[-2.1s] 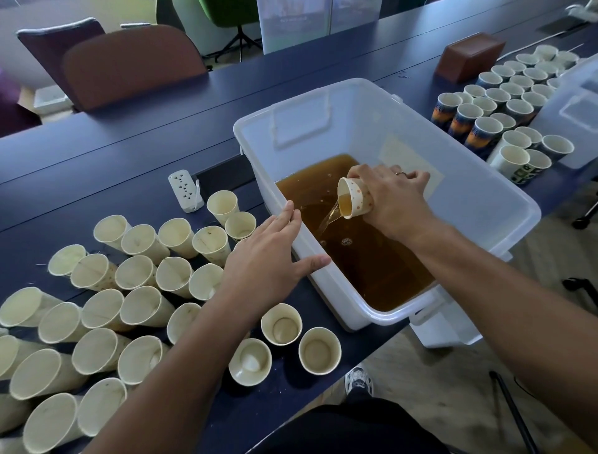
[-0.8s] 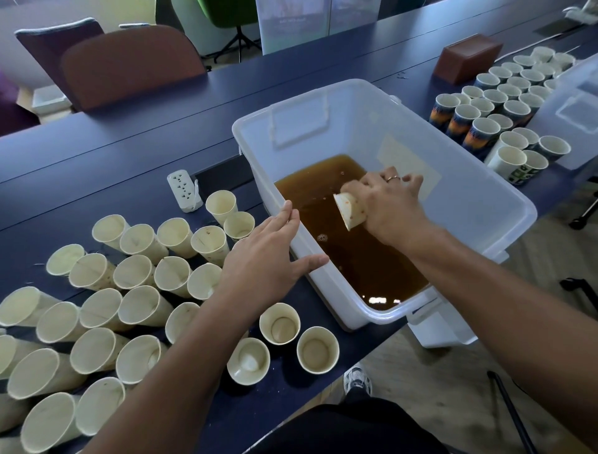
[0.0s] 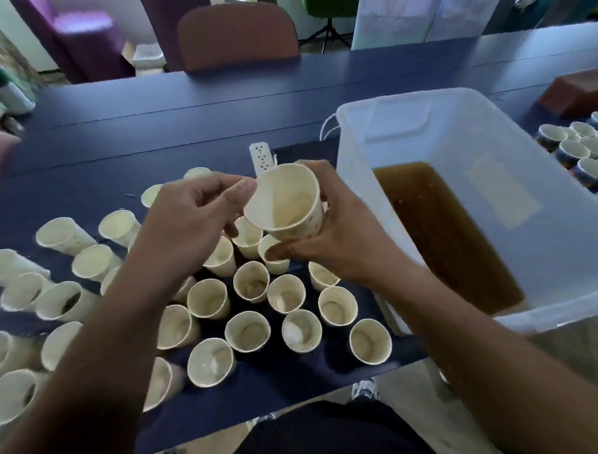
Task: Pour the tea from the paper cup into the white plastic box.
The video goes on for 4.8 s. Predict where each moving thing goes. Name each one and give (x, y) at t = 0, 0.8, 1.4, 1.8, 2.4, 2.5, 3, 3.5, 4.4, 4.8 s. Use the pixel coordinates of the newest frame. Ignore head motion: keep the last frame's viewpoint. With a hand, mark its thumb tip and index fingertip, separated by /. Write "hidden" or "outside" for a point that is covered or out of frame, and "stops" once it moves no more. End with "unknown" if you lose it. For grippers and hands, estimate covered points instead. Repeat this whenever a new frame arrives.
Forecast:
white paper cup with small orange dots: (287, 201) (49, 380) (82, 383) stops
white paper cup with small orange dots: hidden (25, 451) (25, 451) outside outside outside (236, 212) (443, 169) (439, 200) (439, 202)
left hand: (249, 179)/(258, 187) outside/(7, 388) (38, 392)/(46, 393) (25, 423)/(21, 435) outside outside (189, 228)/(194, 255) (366, 233)/(366, 236) (417, 247)/(393, 190) (419, 244)/(395, 189)
right hand: (263, 257)/(285, 172) (59, 326)/(70, 310) (62, 340)/(67, 329) (73, 354)/(69, 345) (62, 434)/(34, 349) (50, 426)/(35, 333) (226, 253)/(240, 182) (418, 202)/(442, 152) (444, 220)/(450, 185) (441, 218)/(445, 185)

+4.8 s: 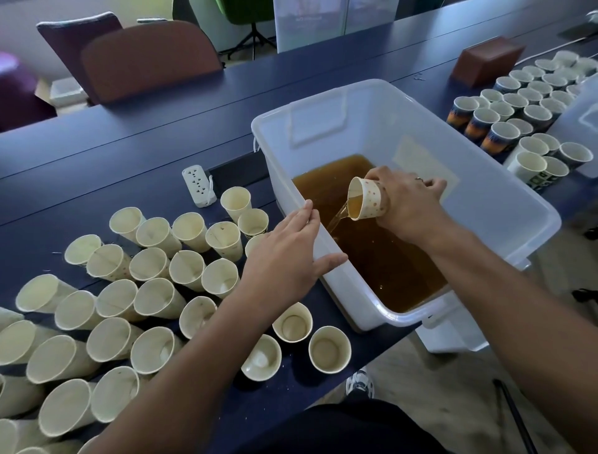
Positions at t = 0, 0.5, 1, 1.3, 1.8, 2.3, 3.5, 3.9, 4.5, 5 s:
white paper cup with small orange dots: (366, 198) (368, 197) (368, 198) (367, 197) (237, 205) outside outside outside (16, 389) (10, 395)
plain white paper cup: outside outside outside outside outside hidden outside outside (5, 351) (57, 363)
left hand: (347, 249)/(318, 197) (348, 249)/(319, 198) (347, 250)/(318, 199) (349, 251)/(320, 200) (180, 210)/(199, 222) outside outside outside outside (0, 371)/(19, 361)
right hand: (374, 213)/(370, 180) (379, 207)/(368, 172) (388, 208)/(370, 173) (377, 212)/(372, 175) (231, 253)/(237, 182) (21, 367)/(38, 320) outside outside (6, 341)/(20, 369) (55, 351)/(74, 381)

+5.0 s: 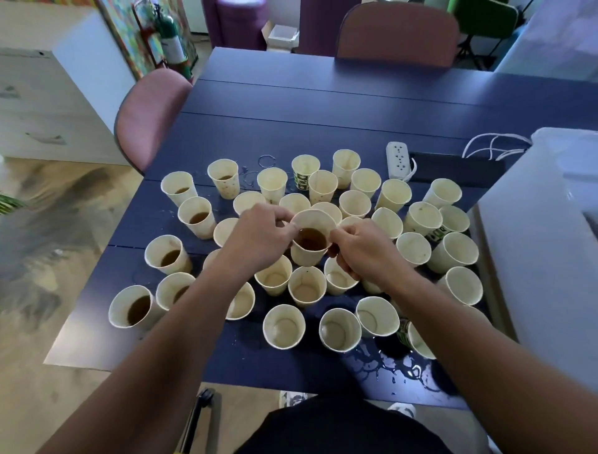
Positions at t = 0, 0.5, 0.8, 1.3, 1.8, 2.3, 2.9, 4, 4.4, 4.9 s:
plain white paper cup: (311, 237) (438, 229) (595, 235) outside outside outside outside outside outside (402, 249)
left hand: (298, 220)/(301, 221) (405, 205)/(411, 211) (523, 209)/(534, 225) outside outside outside outside outside outside (373, 236)/(375, 239)
right hand: (332, 229)/(333, 258) (429, 272)/(423, 224) (484, 253)/(552, 209) outside outside outside outside outside outside (372, 277)/(385, 228)

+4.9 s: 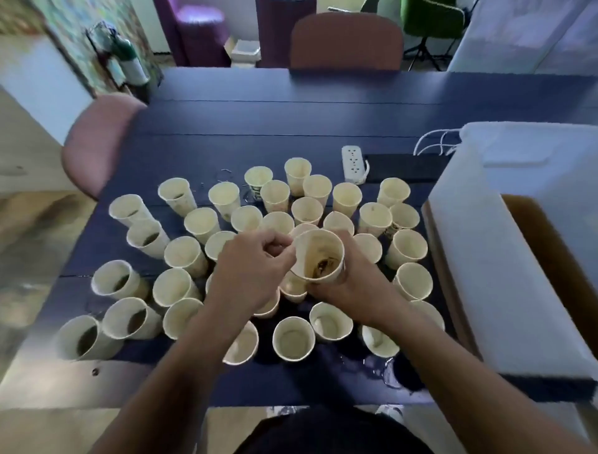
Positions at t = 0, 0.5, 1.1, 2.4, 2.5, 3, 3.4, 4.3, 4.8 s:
plain white paper cup: (318, 256) (133, 256) (122, 258) (145, 252) stops
plain white paper cup: (148, 238) (148, 238) (148, 238) (158, 191) (167, 196) (199, 232) (253, 240) (562, 203) (582, 236)
left hand: (296, 245)/(299, 247) (99, 253)/(103, 253) (94, 254)/(96, 255) (115, 246)/(122, 253) (120, 245)/(126, 252) (174, 215)/(180, 225) (229, 222)/(238, 230) (501, 193)/(503, 179) (535, 258)/(521, 215)
right hand: (298, 286)/(309, 235) (204, 273)/(192, 241) (141, 218)/(160, 231) (167, 175)/(178, 188) (172, 178)/(185, 192) (207, 214)/(223, 233) (286, 221)/(262, 220) (529, 223)/(579, 176) (570, 256)/(597, 217)

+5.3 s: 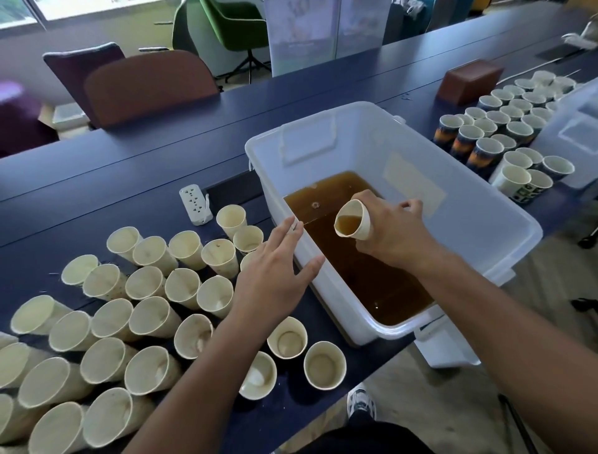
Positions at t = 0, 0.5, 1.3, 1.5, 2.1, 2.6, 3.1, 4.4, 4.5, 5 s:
plain white paper cup: (353, 220) (353, 224) (351, 225) (352, 236) (351, 232) (343, 197) (139, 294) outside outside outside
left hand: (321, 251)/(301, 215) (321, 251)/(301, 215) (321, 252)/(301, 216) (321, 252)/(301, 215) (322, 252)/(301, 214) (293, 224)/(292, 220) (89, 298)/(86, 297) outside outside outside
right hand: (359, 238)/(355, 204) (358, 237)/(355, 200) (372, 239)/(347, 205) (375, 243)/(344, 215) (370, 243)/(349, 209) (329, 221)/(348, 176) (116, 344)/(127, 266) outside outside outside

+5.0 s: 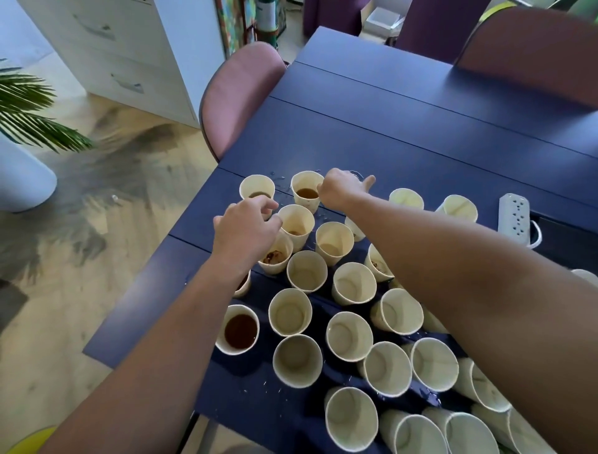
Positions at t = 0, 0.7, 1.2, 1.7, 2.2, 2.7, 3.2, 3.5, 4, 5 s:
white paper cup with small orange dots: (307, 190) (369, 185) (591, 299) outside outside outside outside outside outside outside
left hand: (277, 210)/(275, 202) (376, 229)/(351, 178) (593, 362)/(584, 323) outside outside outside outside outside outside outside
right hand: (332, 192)/(328, 197) (418, 162)/(412, 195) outside outside outside outside outside outside outside outside

